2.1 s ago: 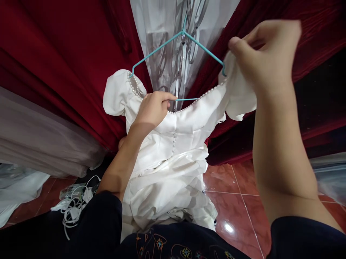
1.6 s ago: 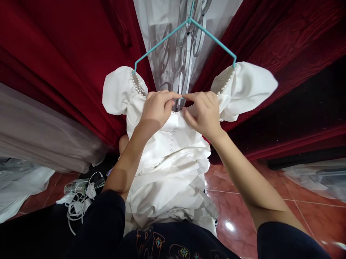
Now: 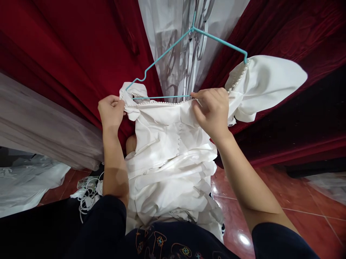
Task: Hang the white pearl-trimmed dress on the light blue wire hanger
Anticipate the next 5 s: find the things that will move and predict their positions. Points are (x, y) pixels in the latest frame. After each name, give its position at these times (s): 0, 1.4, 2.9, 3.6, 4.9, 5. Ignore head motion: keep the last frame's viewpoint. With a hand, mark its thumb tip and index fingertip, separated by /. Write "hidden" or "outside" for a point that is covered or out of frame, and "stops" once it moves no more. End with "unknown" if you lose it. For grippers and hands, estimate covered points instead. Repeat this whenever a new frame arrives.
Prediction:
white pearl-trimmed dress: (173, 153) (179, 154) (173, 161) (170, 156) (177, 154) (177, 154)
left hand: (123, 103)/(124, 103) (155, 102)/(165, 98) (131, 110)/(125, 111) (143, 59)/(135, 62) (170, 102)/(187, 100) (169, 101)/(185, 100)
right hand: (195, 103)/(190, 100) (250, 67)/(245, 60) (211, 96)/(204, 97) (210, 97)/(203, 98) (287, 68)/(301, 59) (282, 62)/(292, 55)

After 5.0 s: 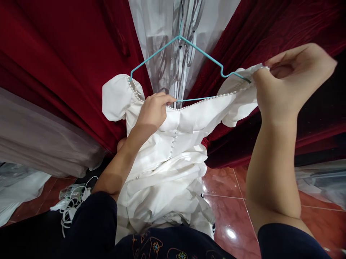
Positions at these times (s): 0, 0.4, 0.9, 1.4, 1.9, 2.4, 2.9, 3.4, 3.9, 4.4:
white pearl-trimmed dress: (170, 157) (166, 155) (167, 155) (167, 155) (166, 155) (166, 160) (169, 160) (171, 158) (171, 163) (168, 165)
left hand: (161, 105)/(177, 104) (159, 105)/(174, 106) (161, 106)/(176, 106) (142, 87)/(146, 77) (114, 78)/(122, 78) (125, 116)/(130, 117) (153, 105)/(162, 101) (148, 105)/(158, 103) (154, 104)/(164, 103) (150, 116)/(153, 112)
right hand: (259, 74)/(267, 69) (222, 73)/(224, 65) (183, 113)/(179, 106) (185, 111)/(179, 102) (190, 107)/(183, 102) (187, 110)/(178, 102) (186, 110)/(179, 104) (246, 75)/(240, 64) (217, 108)/(210, 102) (199, 100)/(194, 102)

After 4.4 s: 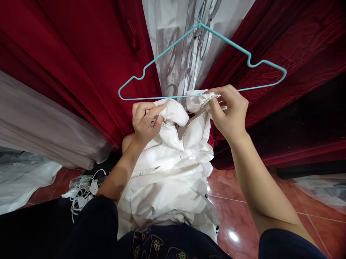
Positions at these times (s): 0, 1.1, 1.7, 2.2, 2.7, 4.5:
white pearl-trimmed dress: (173, 163) (171, 156) (173, 157) (178, 157) (175, 158) (171, 158)
left hand: (157, 112)/(160, 108) (175, 81)/(172, 81) (175, 100)/(189, 98) (175, 101)/(187, 101) (172, 102)/(188, 101) (129, 109)/(134, 108)
right hand: (210, 96)/(205, 98) (212, 99)/(205, 98) (269, 100)/(285, 86) (282, 63)/(276, 53) (277, 57)/(269, 52) (197, 96)/(192, 95)

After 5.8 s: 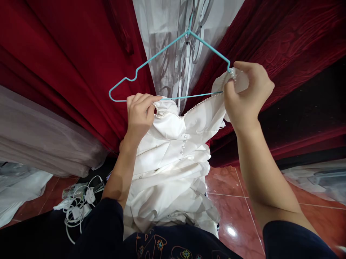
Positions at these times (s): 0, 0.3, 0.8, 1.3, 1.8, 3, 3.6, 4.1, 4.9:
white pearl-trimmed dress: (175, 158) (175, 158) (175, 163) (174, 164) (167, 161) (171, 156) (174, 155) (171, 153) (173, 155)
left hand: (151, 105)/(162, 101) (147, 103)/(159, 99) (153, 104)/(165, 99) (143, 119)/(145, 110) (105, 67)/(110, 58) (176, 100)/(182, 103) (175, 103)/(181, 105) (181, 109)/(179, 105) (150, 89)/(136, 71)
right hand: (229, 82)/(233, 65) (260, 72)/(256, 64) (215, 105)/(208, 99) (206, 97)/(203, 97) (203, 99)/(202, 99) (242, 104)/(252, 95) (272, 61)/(285, 44) (245, 47)/(248, 59) (187, 101)/(187, 100)

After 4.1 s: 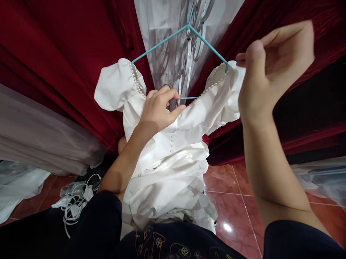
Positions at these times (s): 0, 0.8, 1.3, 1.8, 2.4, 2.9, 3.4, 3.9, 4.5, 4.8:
white pearl-trimmed dress: (170, 153) (173, 154) (170, 155) (171, 155) (175, 158) (176, 155) (175, 158) (174, 160) (168, 158) (167, 158)
light blue wire hanger: (185, 63) (188, 63) (189, 63) (189, 63) (186, 63) (183, 62) (187, 62) (189, 62) (192, 63) (193, 63)
left hand: (180, 108)/(178, 104) (149, 88)/(136, 69) (110, 86)/(117, 91) (115, 103)/(120, 103) (147, 97)/(158, 89) (149, 100)/(158, 97) (148, 103)/(162, 95) (156, 106)/(168, 98) (117, 80)/(111, 86) (127, 59)/(116, 66)
right hand: (246, 46)/(248, 58) (187, 100)/(186, 100) (188, 98)/(190, 100) (188, 97)/(191, 99) (187, 102)/(185, 97) (225, 78)/(226, 65) (248, 96)/(245, 100) (208, 96)/(197, 94) (215, 103)/(201, 97) (215, 102)/(203, 97)

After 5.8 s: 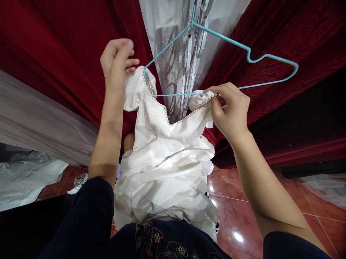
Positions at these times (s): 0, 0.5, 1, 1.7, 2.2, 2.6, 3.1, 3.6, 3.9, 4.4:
left hand: (131, 44)/(129, 46) (177, 100)/(191, 99) (168, 99)/(182, 100) (169, 102)/(182, 102) (153, 91)/(148, 78) (133, 84)/(138, 70) unknown
right hand: (213, 99)/(202, 95) (216, 104)/(203, 96) (290, 71)/(308, 62) (220, 70)/(228, 51) (183, 106)/(179, 96) (192, 105)/(184, 98) (189, 102)/(184, 97) (194, 101)/(190, 98) (195, 98)/(189, 98) (192, 104)/(186, 99)

